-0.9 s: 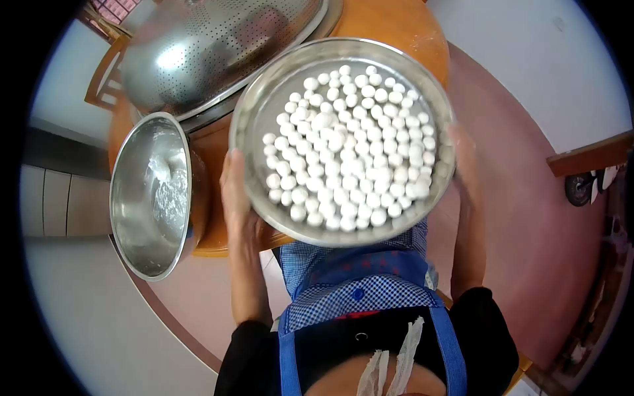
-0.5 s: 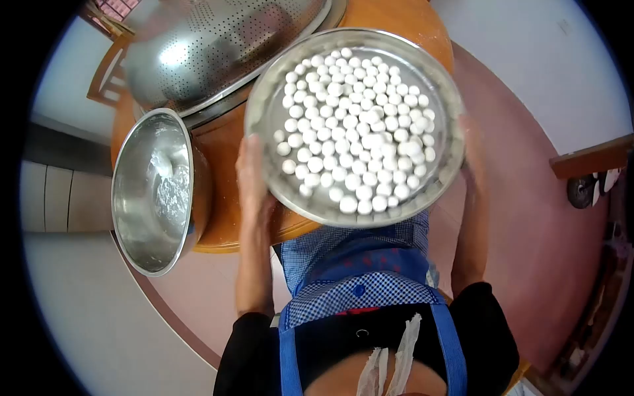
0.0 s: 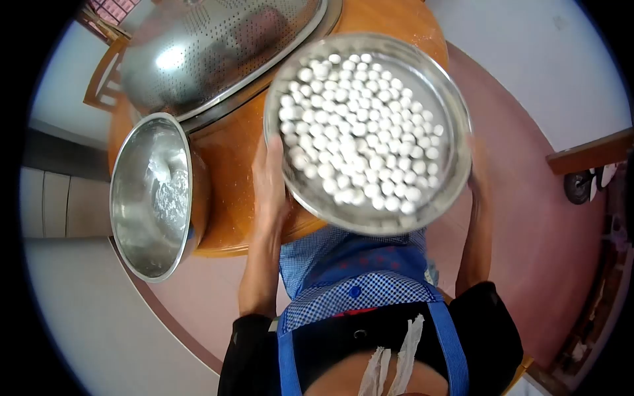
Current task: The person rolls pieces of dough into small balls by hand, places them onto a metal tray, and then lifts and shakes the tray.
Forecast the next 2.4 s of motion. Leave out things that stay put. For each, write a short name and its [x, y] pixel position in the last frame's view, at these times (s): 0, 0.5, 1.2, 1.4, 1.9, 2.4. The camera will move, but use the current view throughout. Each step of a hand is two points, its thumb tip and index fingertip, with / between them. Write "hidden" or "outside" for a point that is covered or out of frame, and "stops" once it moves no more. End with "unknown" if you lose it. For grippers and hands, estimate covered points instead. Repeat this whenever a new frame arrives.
round metal tray of dough balls: [368, 134] [358, 145] [364, 134] [365, 126] [366, 142] [364, 137]
left hand: [276, 136]/[279, 124] [253, 152]/[263, 144] [271, 139]/[271, 128] [272, 138]/[274, 125] [271, 160]/[272, 140] [277, 144]/[282, 127]
right hand: [460, 136]/[450, 131] [475, 136]/[460, 135] [460, 121]/[451, 114] [464, 121]/[451, 116] [473, 137]/[464, 131] [462, 139]/[453, 133]

